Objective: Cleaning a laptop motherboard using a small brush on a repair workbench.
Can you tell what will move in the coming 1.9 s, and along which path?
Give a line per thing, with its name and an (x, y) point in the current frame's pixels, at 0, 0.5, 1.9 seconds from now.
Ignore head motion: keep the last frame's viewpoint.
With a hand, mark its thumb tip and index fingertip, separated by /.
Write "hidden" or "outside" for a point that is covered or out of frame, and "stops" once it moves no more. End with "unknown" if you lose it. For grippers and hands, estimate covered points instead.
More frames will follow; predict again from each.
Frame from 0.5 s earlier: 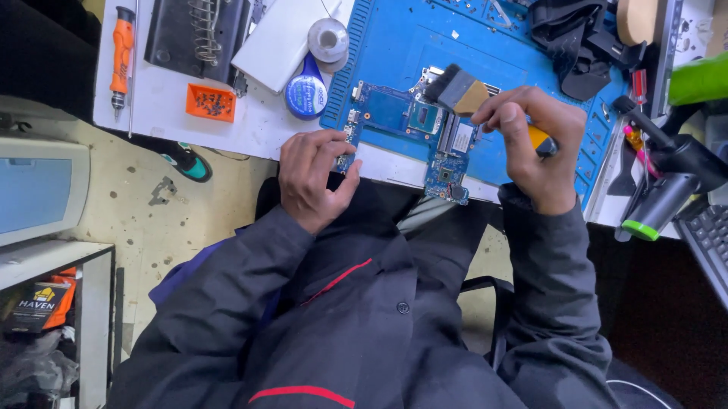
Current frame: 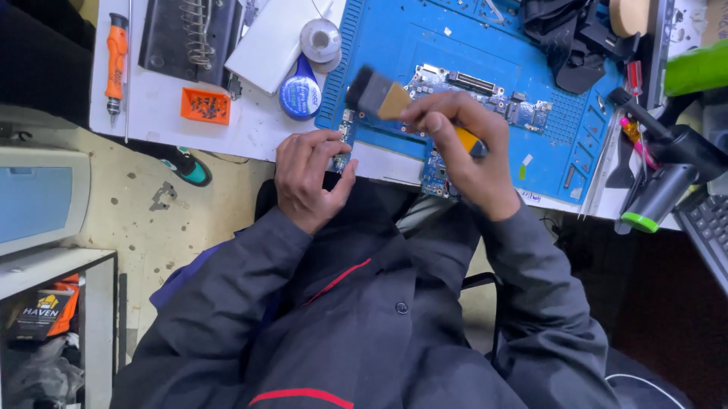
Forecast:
paintbrush with yellow handle and black bristles: (397, 103) (379, 150) (478, 92)
left hand: (355, 157)/(346, 150) (354, 157)/(331, 137) (354, 159)/(340, 144)
right hand: (424, 113)/(417, 135) (409, 146)/(403, 174) (512, 131)/(497, 132)

